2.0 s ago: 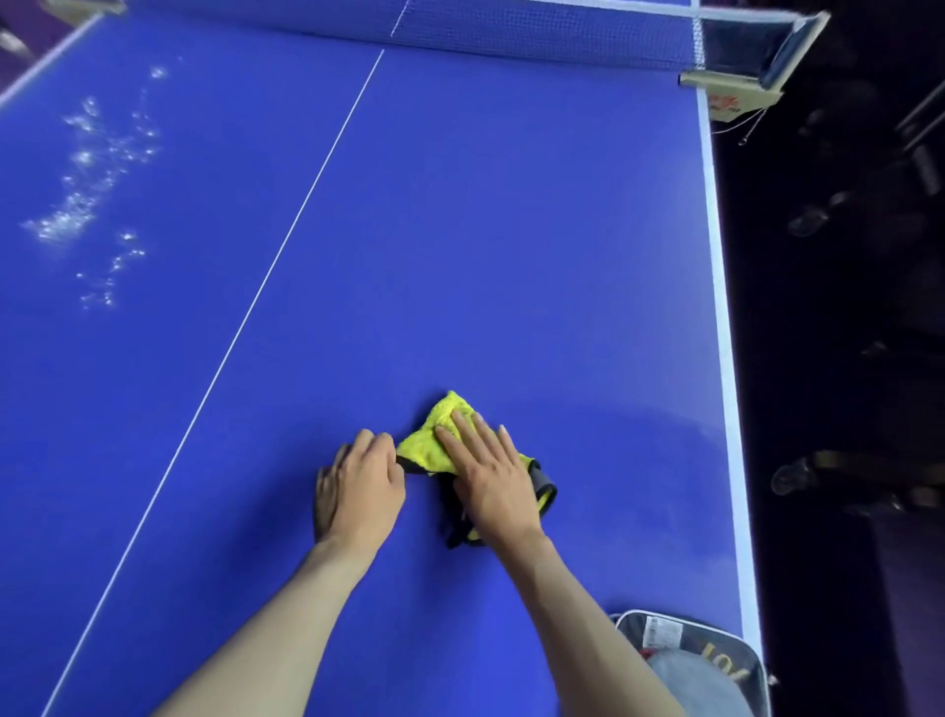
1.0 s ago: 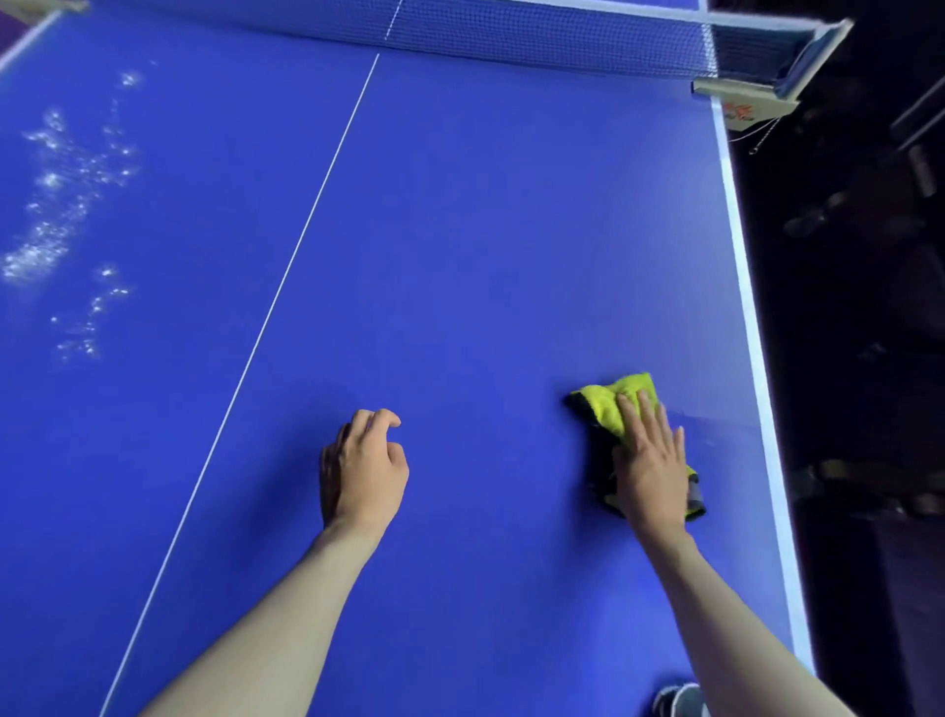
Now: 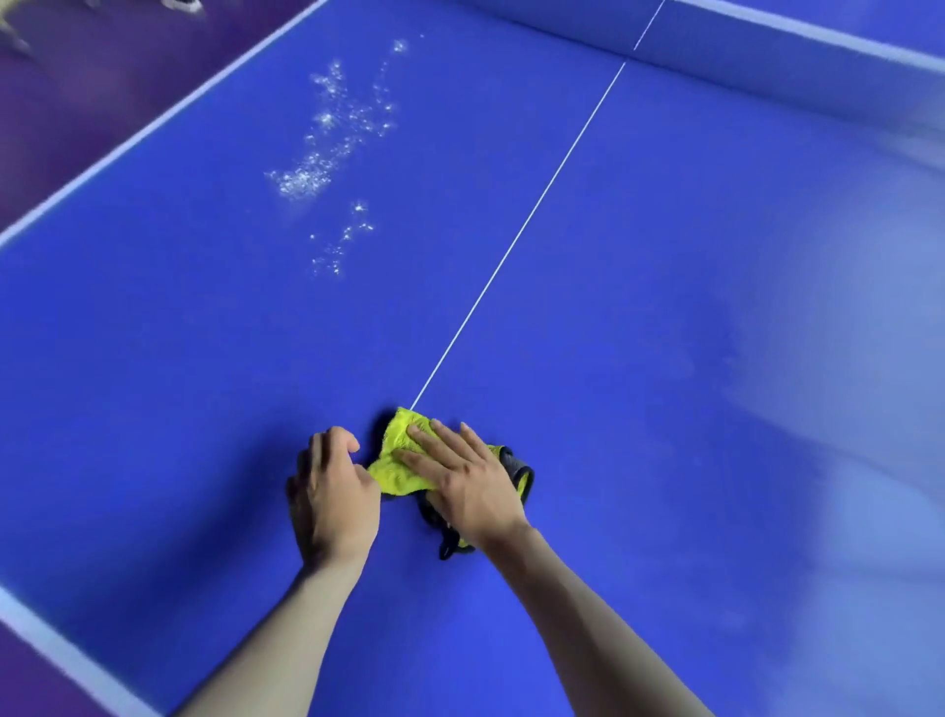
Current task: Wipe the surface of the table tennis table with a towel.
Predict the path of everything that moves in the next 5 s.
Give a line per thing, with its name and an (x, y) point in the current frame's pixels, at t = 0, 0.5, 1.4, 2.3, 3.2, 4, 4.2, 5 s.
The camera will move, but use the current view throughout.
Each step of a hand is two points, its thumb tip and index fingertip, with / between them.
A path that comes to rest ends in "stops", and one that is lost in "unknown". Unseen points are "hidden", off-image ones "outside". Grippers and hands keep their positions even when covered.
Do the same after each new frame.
yellow and gray towel: (447, 473) (462, 456) outside outside outside outside outside outside
left hand: (343, 481)/(353, 457) (322, 502)/(335, 471) outside outside outside outside outside outside
right hand: (437, 486)/(406, 446) (449, 470)/(433, 423) outside outside outside outside outside outside/(854, 712)

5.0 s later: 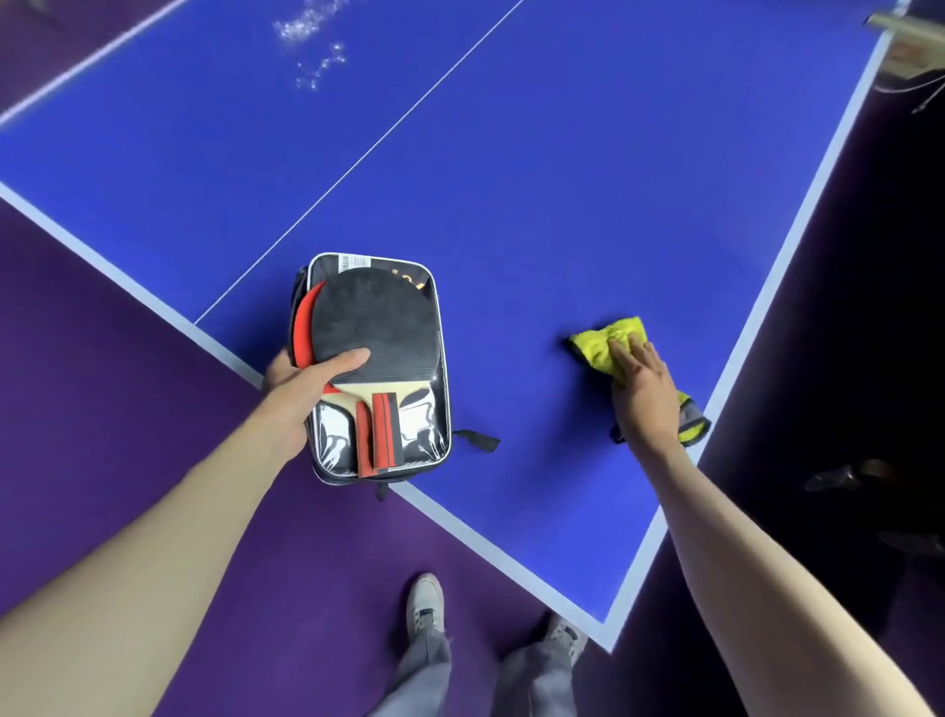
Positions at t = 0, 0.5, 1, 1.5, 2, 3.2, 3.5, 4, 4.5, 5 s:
yellow and gray towel: (638, 381) (570, 597) (757, 622) (776, 562) (716, 384) (722, 275) (713, 285) (764, 168) (767, 161) (776, 152)
black case with two paddles on top: (374, 368) (441, 367) (560, 456) (582, 510) (591, 520) (579, 491) stops
left hand: (369, 358)/(341, 343) (442, 354)/(409, 333) (571, 451)/(537, 420) (601, 499)/(547, 455) (608, 419)/(590, 383) (626, 307)/(605, 273) (619, 294)/(604, 282) (669, 250)/(656, 218) (738, 216)/(702, 200) (764, 171)/(729, 148)
right hand: (630, 391)/(611, 347) (570, 616)/(533, 571) (747, 631)/(750, 579) (780, 559)/(778, 510) (723, 398)/(706, 355) (701, 284)/(686, 255) (700, 301)/(676, 277) (741, 166)/(728, 150) (758, 174)/(736, 157) (769, 167)/(750, 147)

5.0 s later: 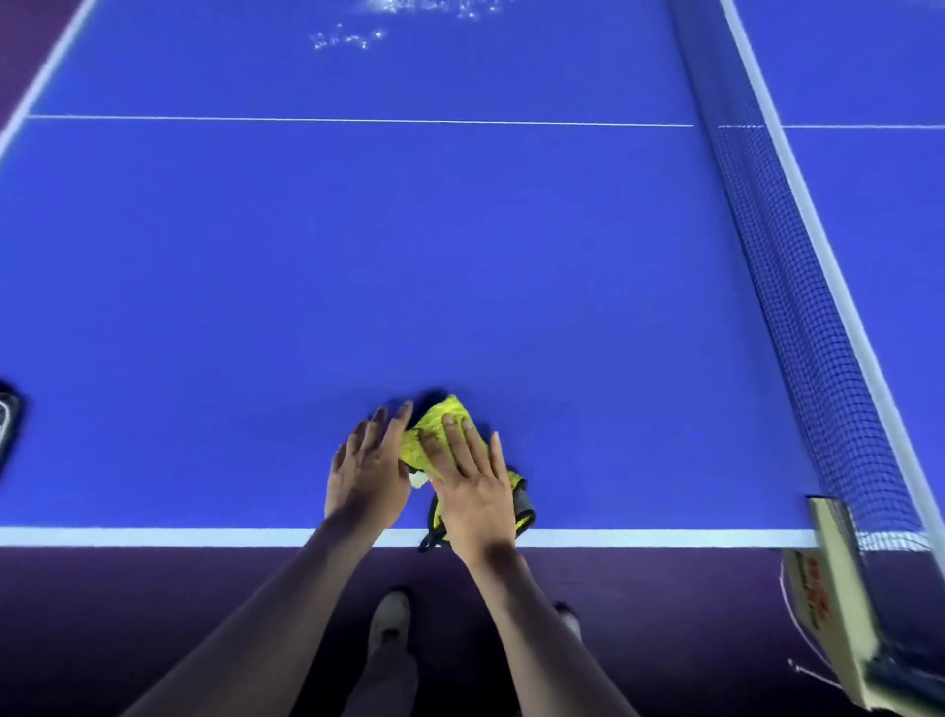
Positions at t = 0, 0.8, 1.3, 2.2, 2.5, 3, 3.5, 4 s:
yellow and gray towel: (464, 466) (627, 448) (686, 408) (701, 349) (550, 311) (294, 303) (205, 301) (287, 188)
left hand: (396, 459)/(400, 403) (481, 465)/(494, 423) (398, 428)/(410, 397) (372, 375)/(392, 339) (324, 318)/(343, 310) (125, 283)/(148, 273) (101, 255)/(121, 246) (104, 252)/(116, 238)
right hand: (443, 469)/(434, 429) (606, 446)/(603, 409) (664, 395)/(679, 374) (683, 335)/(699, 317) (529, 296)/(543, 276) (291, 318)/(260, 281) (192, 318)/(159, 283) (266, 186)/(265, 158)

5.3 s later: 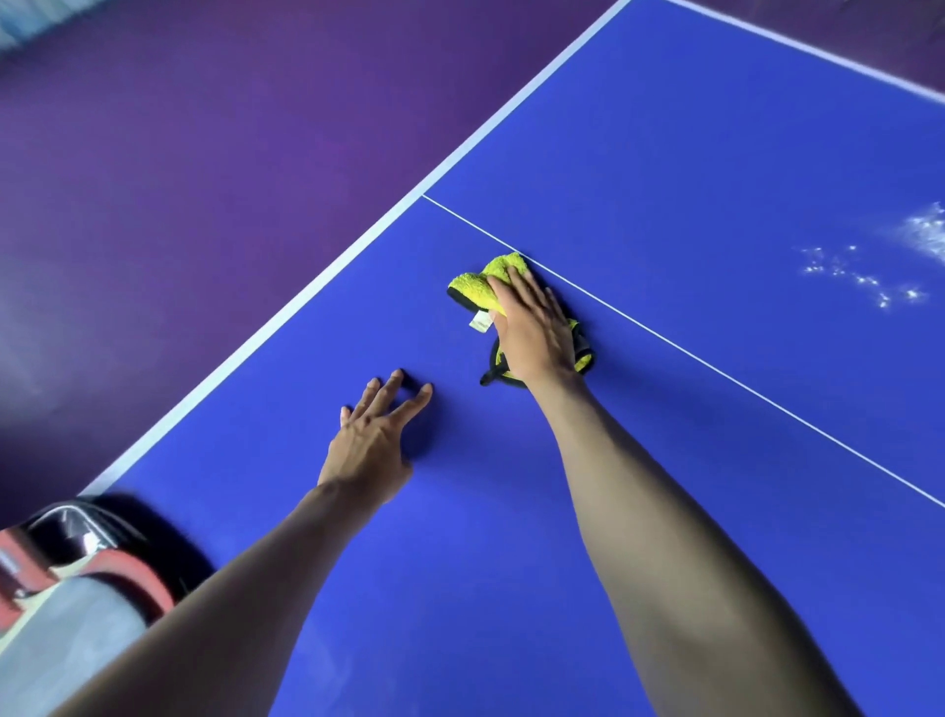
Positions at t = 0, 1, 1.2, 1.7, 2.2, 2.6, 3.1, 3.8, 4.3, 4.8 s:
yellow and gray towel: (520, 318) outside outside outside (737, 495) (764, 514) (781, 572) outside (902, 574) outside
left hand: (389, 450)/(424, 380) (336, 651)/(370, 577) outside/(373, 642) (454, 635)/(502, 566) (538, 563)/(562, 493) (546, 551)/(563, 493) (550, 559)/(571, 503) (629, 569)/(660, 509) (652, 579)/(682, 527) (761, 636)/(798, 570)
right hand: (497, 312)/(497, 278) outside outside (571, 711)/(552, 666) (710, 483)/(711, 439) (734, 496)/(738, 455) (760, 564)/(742, 516) outside (871, 558)/(876, 513) outside/(863, 701)

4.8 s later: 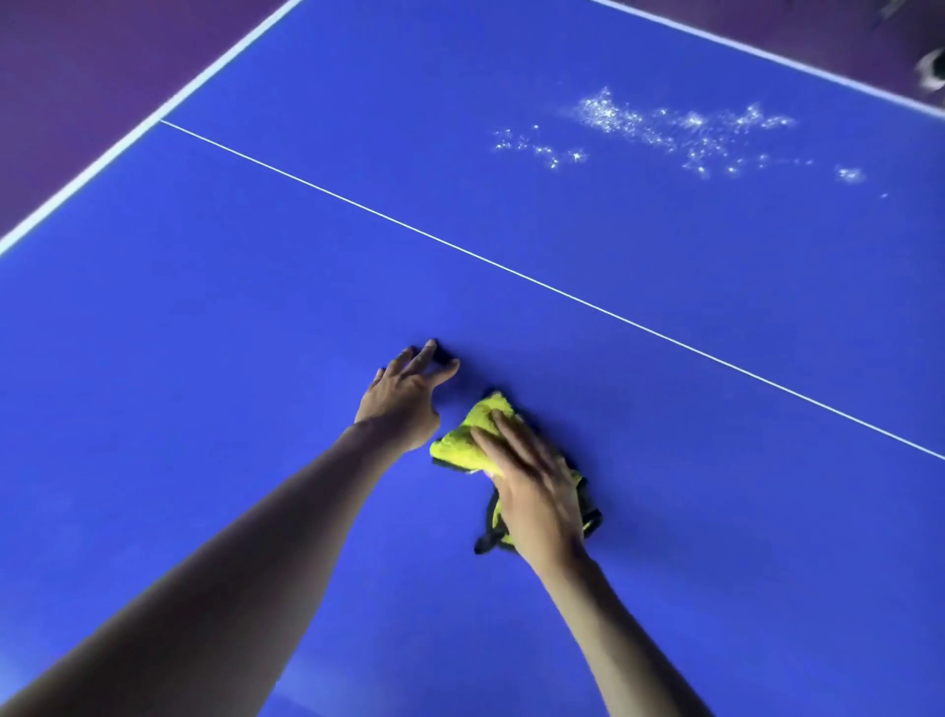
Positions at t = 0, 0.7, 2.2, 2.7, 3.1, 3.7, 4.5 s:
yellow and gray towel: (514, 470) (533, 589) (725, 504) (776, 497) (799, 569) (869, 494) (908, 646)
left hand: (420, 403)/(454, 355) (458, 406)/(494, 361) (573, 433)/(594, 392) (635, 477)/(678, 435) (646, 469)/(670, 435) (687, 511)/(731, 472) (765, 544)/(789, 506)
right hand: (502, 469)/(480, 425) (521, 589)/(483, 555) (706, 501)/(706, 457) (759, 497)/(758, 445) (774, 572)/(777, 516) (855, 487)/(857, 444) (884, 624)/(906, 586)

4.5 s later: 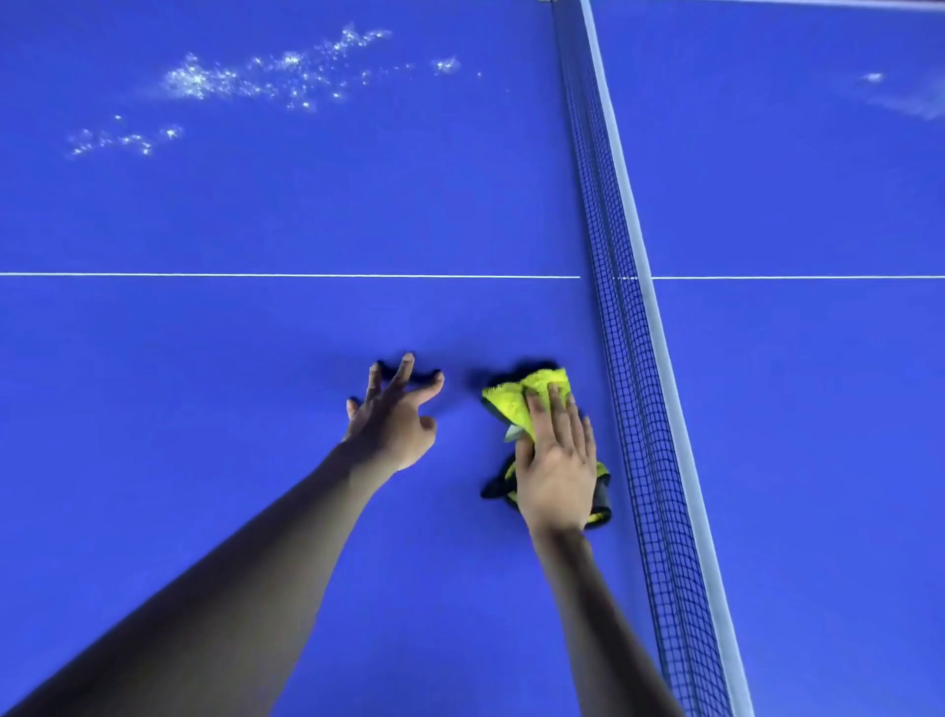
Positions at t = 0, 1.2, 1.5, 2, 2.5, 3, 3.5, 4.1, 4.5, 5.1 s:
yellow and gray towel: (546, 441) (585, 389) (601, 532) outside outside outside (207, 696) outside outside outside
left hand: (422, 417)/(440, 375) (443, 461)/(449, 420) (415, 549)/(433, 505) outside outside outside outside outside outside outside
right hand: (525, 433)/(535, 395) (572, 385)/(578, 348) (588, 525)/(594, 479) outside outside outside (168, 701)/(166, 643) outside outside outside

